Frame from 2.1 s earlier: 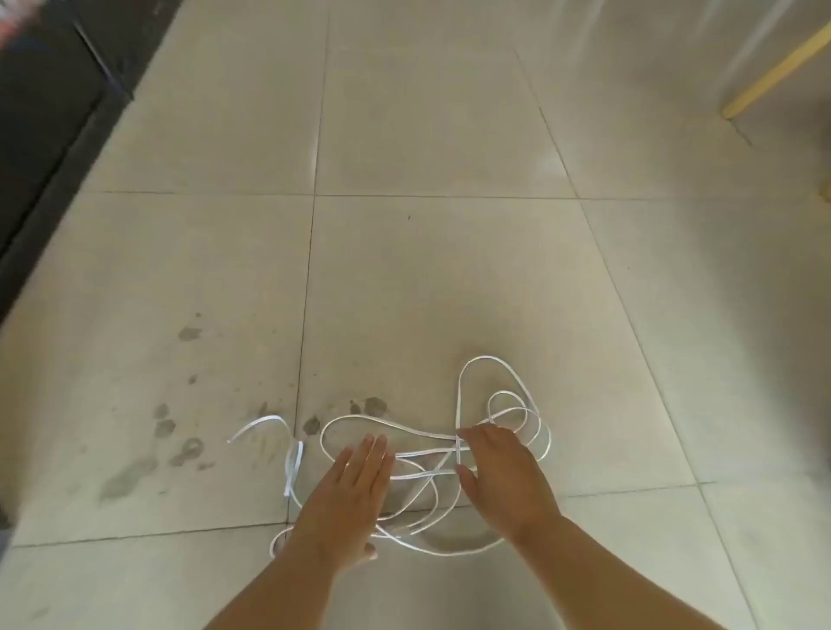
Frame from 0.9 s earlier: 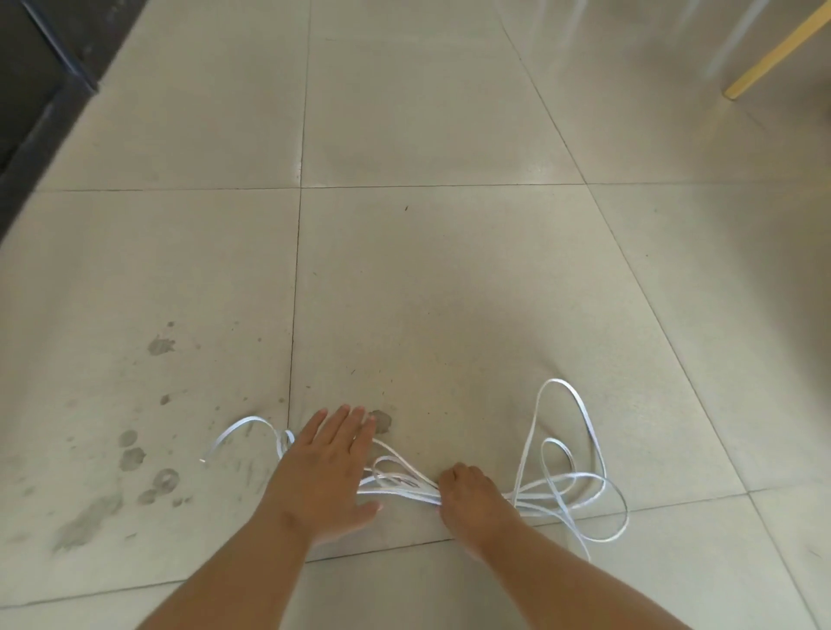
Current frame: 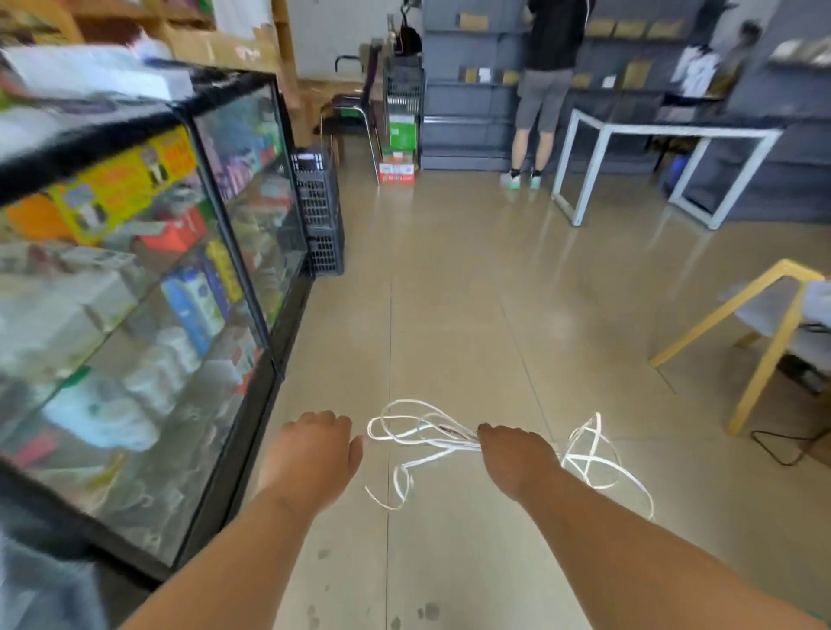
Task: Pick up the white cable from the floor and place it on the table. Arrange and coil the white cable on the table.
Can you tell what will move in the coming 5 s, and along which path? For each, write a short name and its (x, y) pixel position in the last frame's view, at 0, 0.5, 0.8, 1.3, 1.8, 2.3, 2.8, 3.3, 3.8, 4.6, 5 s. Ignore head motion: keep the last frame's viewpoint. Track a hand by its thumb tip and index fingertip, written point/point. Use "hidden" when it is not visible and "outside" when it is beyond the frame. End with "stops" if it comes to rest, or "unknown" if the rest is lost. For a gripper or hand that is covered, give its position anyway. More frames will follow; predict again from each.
white cable: (467, 444) (503, 258) (562, 188) (613, 138) (664, 105) (699, 92) (706, 88) (716, 80) (730, 76) (701, 59) (671, 57)
left hand: (363, 428)/(348, 427) (402, 222)/(383, 234) (488, 148)/(470, 159) (555, 106)/(542, 110) (617, 88)/(607, 93) (663, 74)/(653, 79) (670, 76)/(661, 79) (685, 70)/(676, 74) (699, 67)/(691, 70) (672, 58)/(666, 61) (646, 58)/(640, 61)
right hand: (496, 441)/(482, 430) (533, 261)/(518, 259) (586, 194)/(574, 193) (633, 145)/(624, 147) (682, 114)/(675, 116) (714, 97)/(708, 101) (719, 93)/(714, 95) (728, 84)/(725, 86) (739, 81)/(737, 81) (708, 63)/(705, 63) (677, 60)/(674, 60)

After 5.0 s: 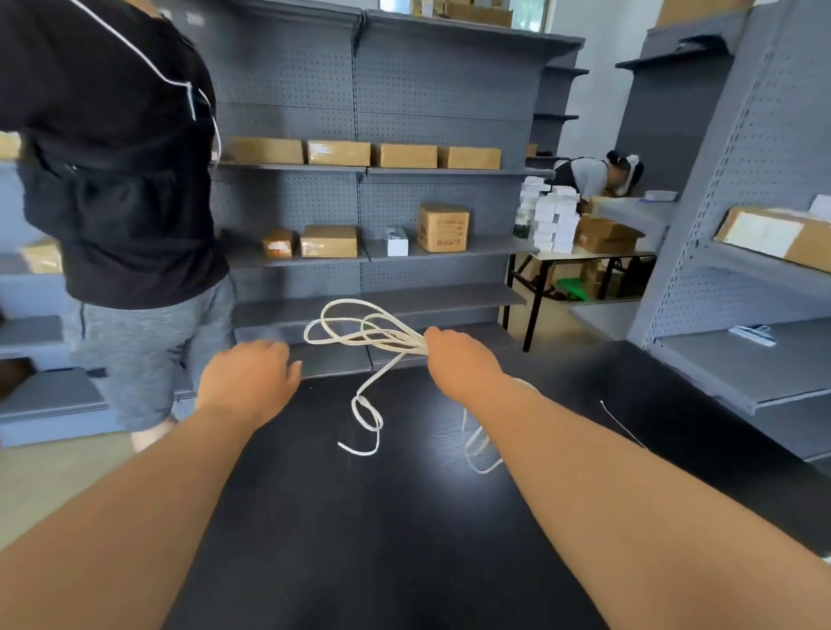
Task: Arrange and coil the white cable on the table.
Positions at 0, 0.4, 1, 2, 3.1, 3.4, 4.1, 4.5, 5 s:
white cable: (413, 344) (370, 411) (419, 491) (391, 503) (433, 456) (439, 388) (381, 306) (375, 301) (397, 310)
left hand: (296, 353)/(278, 358) (275, 378)/(256, 383) (341, 406)/(324, 414) (318, 435)/(304, 444) (379, 345)/(376, 355) (421, 324)/(440, 342) (390, 254)/(394, 257) (410, 245)/(408, 248) (425, 266)/(424, 272)
right hand: (446, 352)/(437, 344) (397, 403)/(386, 396) (452, 450)/(448, 432) (429, 469)/(416, 473) (440, 369)/(438, 377) (433, 292)/(433, 290) (456, 262)/(453, 274) (443, 284)/(440, 240) (441, 249)/(445, 256)

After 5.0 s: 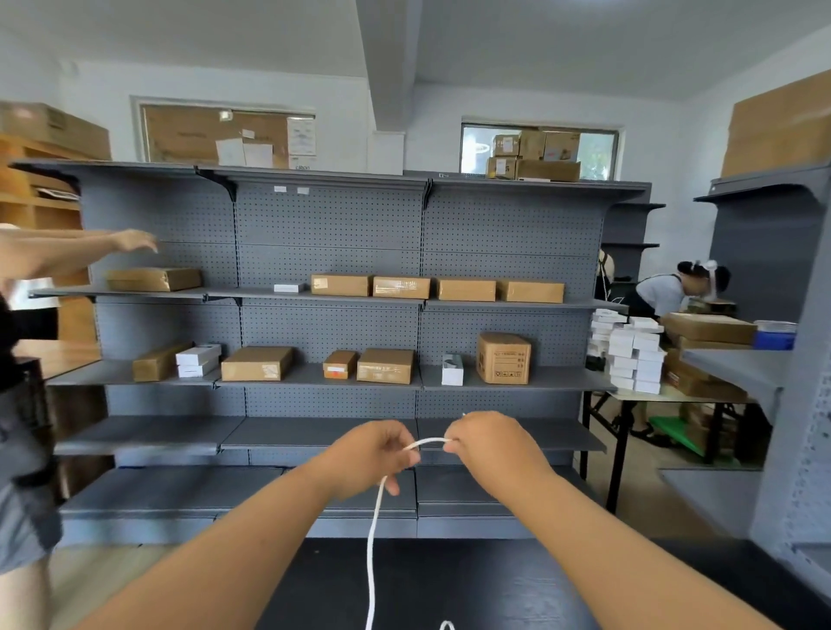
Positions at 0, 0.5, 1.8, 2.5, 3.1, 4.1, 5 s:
white cable: (378, 507) (375, 499) (400, 501) (395, 537) (389, 545) (404, 500) (396, 502)
left hand: (420, 451)/(416, 460) (390, 484)/(398, 490) (386, 417)/(405, 423) (412, 450)/(427, 455) (424, 471)/(418, 466) (399, 436)/(402, 438) (420, 445)/(421, 447)
right hand: (441, 432)/(450, 437) (490, 373)/(487, 378) (468, 441)/(464, 443) (443, 427)/(434, 408) (426, 444)/(417, 446) (479, 425)/(474, 435) (455, 407)/(453, 417)

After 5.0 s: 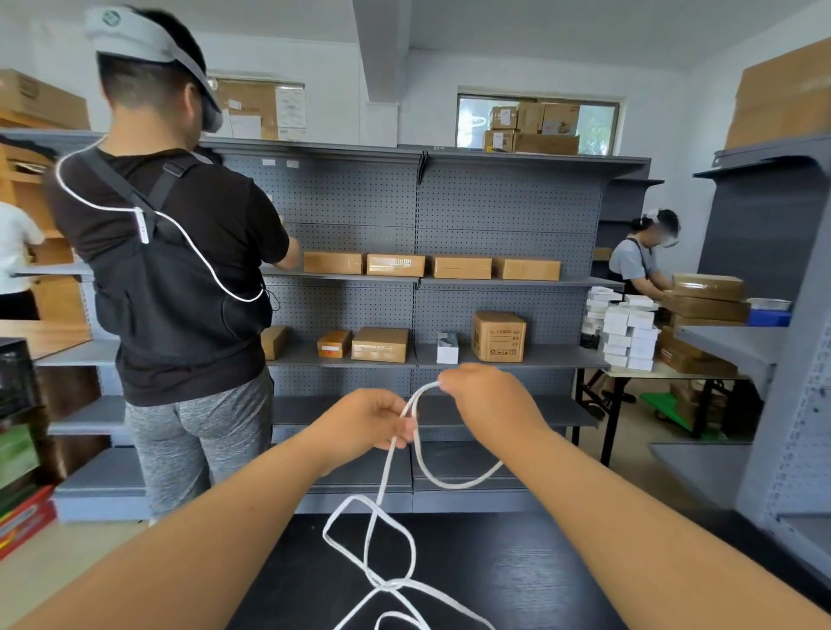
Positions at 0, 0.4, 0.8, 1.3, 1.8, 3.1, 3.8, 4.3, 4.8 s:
white cable: (390, 481) (377, 457) (350, 426) (327, 486) (349, 456) (418, 511) (379, 430) (287, 436) (306, 481)
left hand: (414, 423)/(416, 426) (366, 336)/(365, 345) (331, 292)/(323, 306) (331, 402)/(323, 409) (350, 330)/(340, 344) (429, 497)/(442, 484) (335, 271)/(339, 275) (302, 361)/(286, 378) (322, 416)/(322, 429)
right hand: (450, 385)/(448, 396) (483, 349)/(478, 355) (455, 343)/(450, 353) (474, 346)/(469, 355) (473, 382)/(467, 388) (495, 354)/(483, 358) (479, 361)/(470, 367) (501, 355)/(496, 365) (478, 362)/(471, 376)

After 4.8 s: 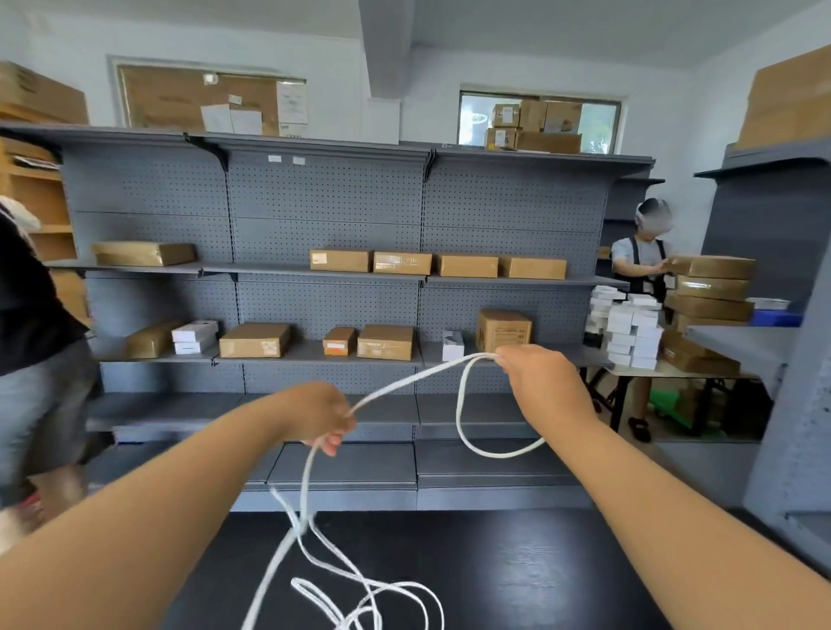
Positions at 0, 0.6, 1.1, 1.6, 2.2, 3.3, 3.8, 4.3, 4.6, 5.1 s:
white cable: (338, 481) (434, 467) (434, 451) (415, 471) (415, 479) (422, 475) (416, 465) (428, 485) (444, 489) (441, 484)
left hand: (351, 416)/(350, 429) (450, 401)/(461, 409) (429, 375)/(437, 383) (424, 368)/(426, 379) (413, 358)/(416, 366) (421, 374)/(430, 378) (425, 356)/(434, 360) (449, 365)/(447, 379) (454, 401)/(458, 391) (441, 425)/(445, 432)
right hand: (507, 362)/(500, 377) (519, 354)/(507, 365) (523, 382)/(512, 377) (487, 400)/(488, 392) (477, 400)/(469, 395) (478, 394)/(471, 372) (484, 400)/(471, 381) (473, 383)/(466, 395) (481, 385)/(467, 396) (489, 382)/(474, 396)

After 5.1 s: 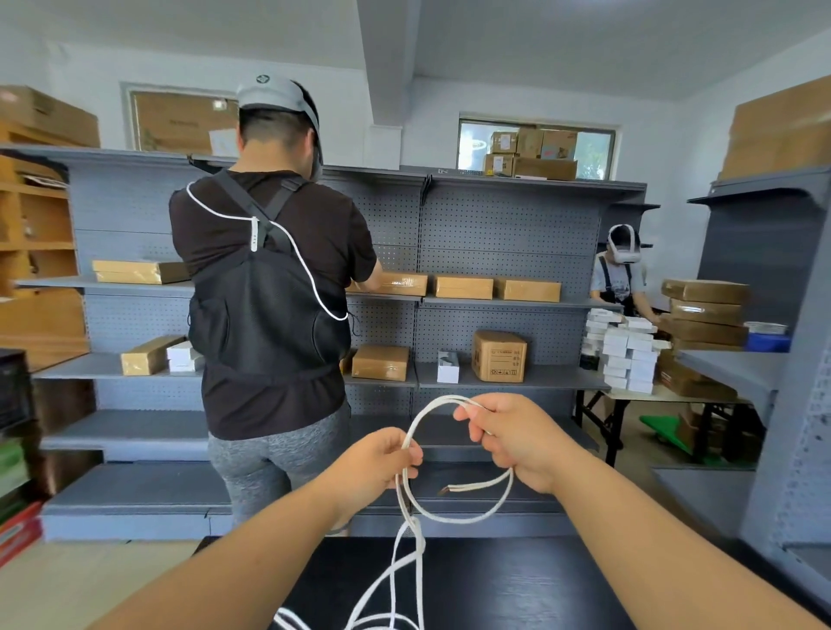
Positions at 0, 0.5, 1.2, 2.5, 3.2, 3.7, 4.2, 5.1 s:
white cable: (418, 509) (424, 493) (408, 480) (418, 500) (414, 498) (435, 486) (466, 475) (465, 471)
left hand: (420, 448)/(424, 456) (419, 429)/(437, 446) (407, 398)/(416, 403) (440, 419)/(437, 418) (432, 430)/(419, 404) (451, 410)/(440, 414) (437, 400)/(419, 403) (433, 463)/(442, 467)
right hand: (468, 405)/(453, 419) (475, 388)/(459, 394) (472, 403)/(460, 396) (462, 390)/(457, 394) (459, 394)/(450, 387) (475, 376)/(463, 383) (486, 368)/(484, 390) (522, 369)/(522, 384)

